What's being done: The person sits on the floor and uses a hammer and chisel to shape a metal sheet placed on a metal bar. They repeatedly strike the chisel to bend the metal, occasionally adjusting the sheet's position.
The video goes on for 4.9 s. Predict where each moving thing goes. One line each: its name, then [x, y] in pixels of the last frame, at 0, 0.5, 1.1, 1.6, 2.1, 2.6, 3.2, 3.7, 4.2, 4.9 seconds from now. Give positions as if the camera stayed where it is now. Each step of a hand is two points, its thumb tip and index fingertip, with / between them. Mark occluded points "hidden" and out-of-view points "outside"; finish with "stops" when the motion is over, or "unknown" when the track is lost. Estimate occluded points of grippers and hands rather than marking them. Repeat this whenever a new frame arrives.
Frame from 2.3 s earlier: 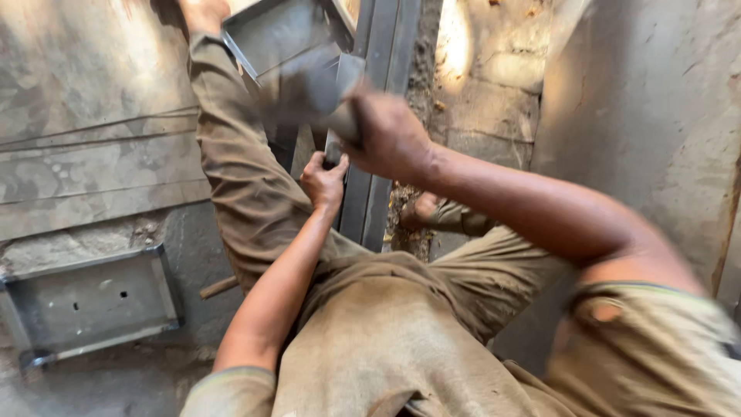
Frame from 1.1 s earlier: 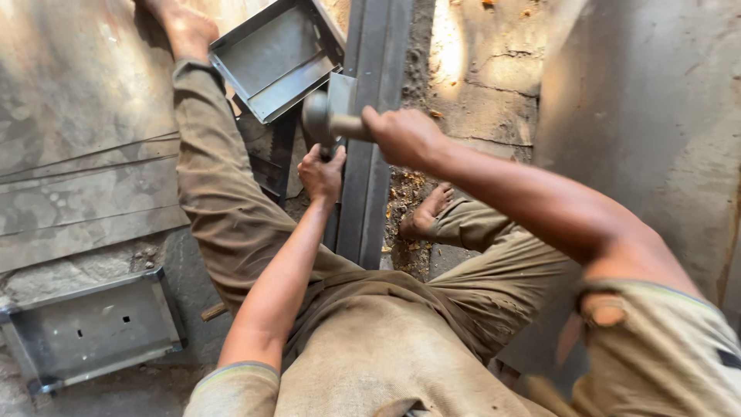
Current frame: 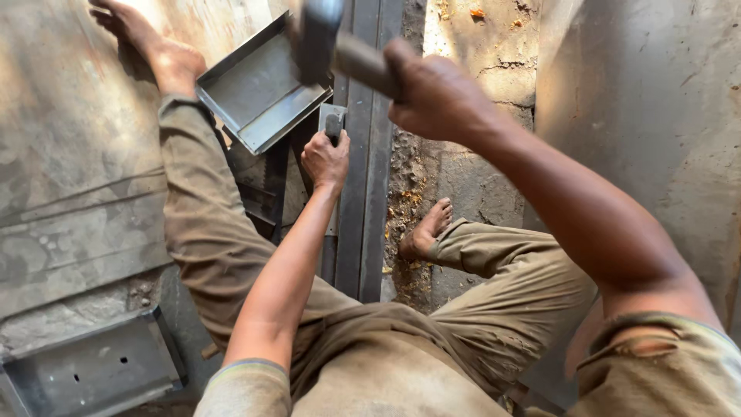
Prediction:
wooden-handled hammer: [361, 64] [392, 113] [413, 306] [413, 306] [413, 306] [413, 306] [391, 209] [343, 188] [357, 114] [415, 186]
wide steel chisel: [332, 127] [337, 116] [355, 109] [232, 123] [294, 227] [321, 212] [329, 215] [330, 213] [332, 144] [342, 125]
narrow bent sheet-metal strip: [329, 156] [333, 162] [335, 166] [300, 152] [332, 183] [327, 175] stops
left hand: [345, 125]/[335, 135] [350, 119]/[339, 126] [359, 121]/[351, 119] [263, 137]/[246, 125] [311, 232]/[303, 232] [331, 217]/[322, 215] [339, 218]/[331, 218] [342, 212]/[332, 214] [342, 151]/[333, 155] [349, 134]/[337, 129]
right hand: [403, 102]/[400, 75] [420, 157]/[418, 129] [347, 209]/[354, 194] [337, 188]/[337, 183] [355, 174]/[346, 172] [355, 177]/[342, 165] [410, 241]/[414, 219] [382, 200]/[375, 184] [386, 124]/[380, 111] [413, 210]/[412, 183]

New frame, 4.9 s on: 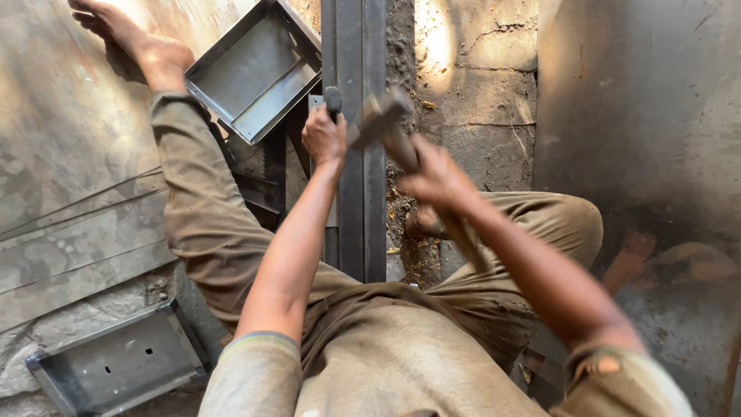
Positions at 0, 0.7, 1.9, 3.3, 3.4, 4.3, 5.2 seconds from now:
wooden-handled hammer: [408, 156] [421, 260] [421, 260] [421, 260] [421, 260] [374, 144] [332, 74]
wide steel chisel: [332, 102] [216, 197] [265, 210] [331, 190] [327, 193] [331, 189] [326, 143]
narrow bent sheet-metal strip: [321, 160] hidden [346, 157] [325, 133] [326, 137] [334, 159] [334, 159]
left hand: [341, 111]/[328, 107] [233, 196]/[219, 186] [282, 214]/[276, 207] [340, 197]/[324, 185] [340, 196]/[323, 187] [341, 190]/[333, 192] [335, 146]/[326, 147]
right hand: [408, 182]/[407, 155] [321, 161]/[336, 154] [358, 134]/[372, 124] [334, 127]/[348, 116] [338, 127]/[352, 117] [358, 173]/[370, 154] [380, 105]/[374, 77]

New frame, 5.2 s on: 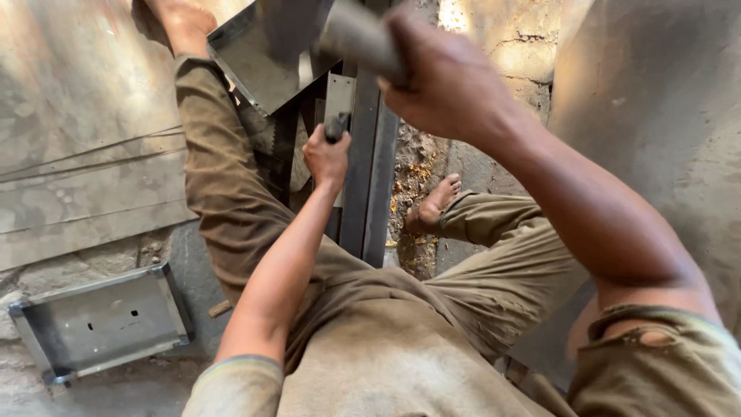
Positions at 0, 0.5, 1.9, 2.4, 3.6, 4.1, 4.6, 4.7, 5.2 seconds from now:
wooden-handled hammer: [353, 35] outside [427, 264] stops
wide steel chisel: [335, 127] [339, 91] [351, 114] [355, 115] [350, 76] [198, 217] [306, 190] [325, 182] [328, 180]
narrow bent sheet-metal strip: [336, 133] [336, 133] [336, 133] [336, 133] [355, 148] [347, 129] [336, 135] [335, 130] [333, 137]
left hand: [344, 131]/[334, 131] [348, 102]/[335, 103] [363, 121]/[350, 120] [365, 121]/[352, 119] [372, 97]/[360, 96] [224, 214]/[206, 203] [320, 198]/[310, 190] [335, 190]/[324, 179] [338, 183]/[330, 182]
right hand: [398, 83]/[395, 52] [400, 49]/[409, 14] [431, 20]/outside [507, 58]/[539, 15] [342, 158]/[349, 149] [386, 115]/[371, 113] [359, 112]/[358, 114] [359, 110]/[357, 112] [397, 141]/[396, 123]

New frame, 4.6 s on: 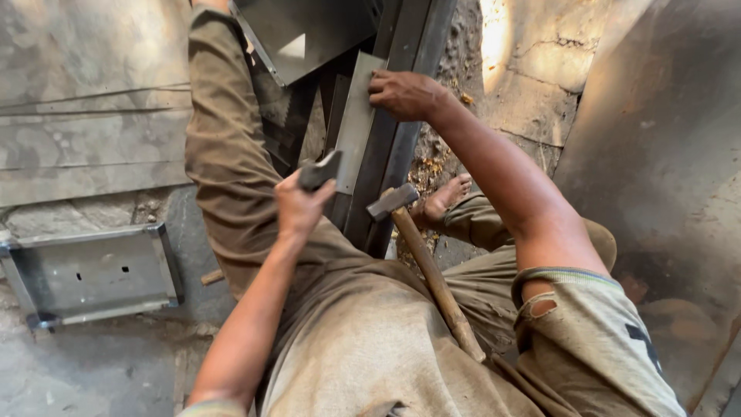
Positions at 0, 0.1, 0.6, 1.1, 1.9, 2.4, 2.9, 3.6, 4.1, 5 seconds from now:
wooden-handled hammer: [425, 264] [425, 264] [425, 264] [429, 117] [436, 129] [392, 94] [393, 55] [432, 119] [420, 257] [421, 263]
wide steel chisel: [320, 173] [340, 168] [343, 166] [351, 166] [358, 138] [356, 138] [364, 88] [372, 82] [379, 69] [471, 199]
left hand: [333, 183]/[324, 173] [348, 177]/[339, 165] [352, 170]/[344, 169] [359, 170]/[350, 171] [368, 154]/[360, 152] [369, 142]/[357, 145] [376, 97]/[364, 101] [382, 85]/[369, 87] [392, 83]/[379, 88] [432, 193]/[417, 151]
right hand: [382, 102]/[381, 104] [383, 100]/[380, 102] [417, 137]/[419, 118] [442, 177]/[454, 147] [429, 179]/[441, 140] [431, 124]/[424, 101] [418, 77]/[422, 44] [446, 157]/[453, 139] [420, 215]/[425, 206] [483, 167]/[472, 172]

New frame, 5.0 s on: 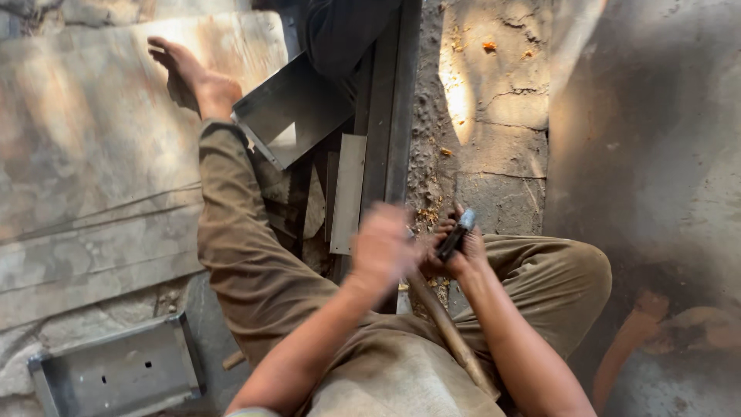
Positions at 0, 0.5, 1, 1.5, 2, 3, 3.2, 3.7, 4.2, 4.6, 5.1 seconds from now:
wide steel chisel: [456, 234] [456, 249] [452, 242] [448, 253] [443, 244] [442, 244] [434, 250] [427, 259] [369, 246] [277, 205] [337, 213]
narrow bent sheet-metal strip: [348, 193] [281, 144] [84, 256] hidden hidden [175, 340] stops
rectangular sheet-metal tray: [292, 110] [292, 110] [292, 110] [292, 110] [293, 129] [313, 179] [312, 179] [318, 185] [318, 185] [303, 165] [294, 191]
left hand: [416, 236]/[395, 202] [302, 174]/[268, 162] [149, 260]/[109, 272] [181, 158]/[159, 148] [249, 122]/[249, 123] [265, 189]/[262, 180] [267, 186]/[264, 176] [349, 88]/[347, 29] [368, 251]/[365, 236] [283, 214]/[271, 205] [338, 214]/[330, 209]
right hand: [460, 204]/[451, 210] [460, 223]/[455, 227] [454, 218]/[448, 220] [451, 228]/[446, 231] [447, 221]/[447, 224] [446, 221]/[444, 229] [438, 223]/[435, 231] [421, 233]/[418, 221] [383, 222]/[382, 217] [369, 180]/[376, 174] [388, 215]/[400, 201]

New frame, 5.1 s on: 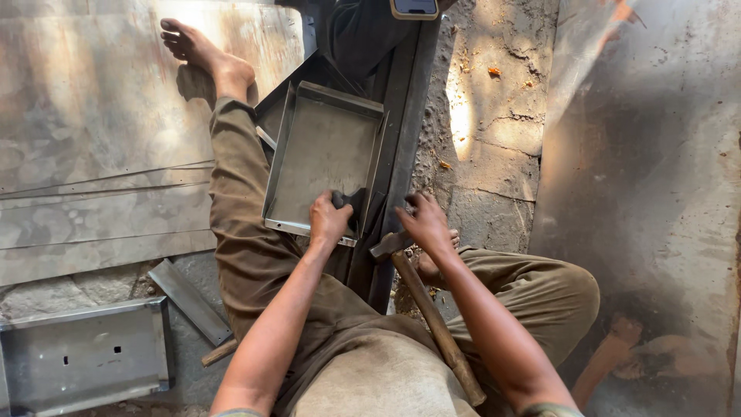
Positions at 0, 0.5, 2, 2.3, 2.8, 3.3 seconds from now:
wooden-handled hammer: [428, 313] [430, 307] [375, 152] [374, 89] [395, 97] [374, 123]
wide steel chisel: [346, 204] [343, 202] [358, 178] [354, 163] [353, 149] [355, 147]
left hand: [348, 205]/[340, 199] [347, 202]/[334, 196] [366, 182]/[353, 183] [365, 171]/[350, 169] [365, 149]/[350, 154] [369, 145]/[356, 152]
right hand: [398, 212]/[410, 200] [408, 288]/[407, 282] [390, 164]/[396, 152] [407, 135]/[410, 114] [411, 140]/[413, 110] [401, 126]/[403, 115]

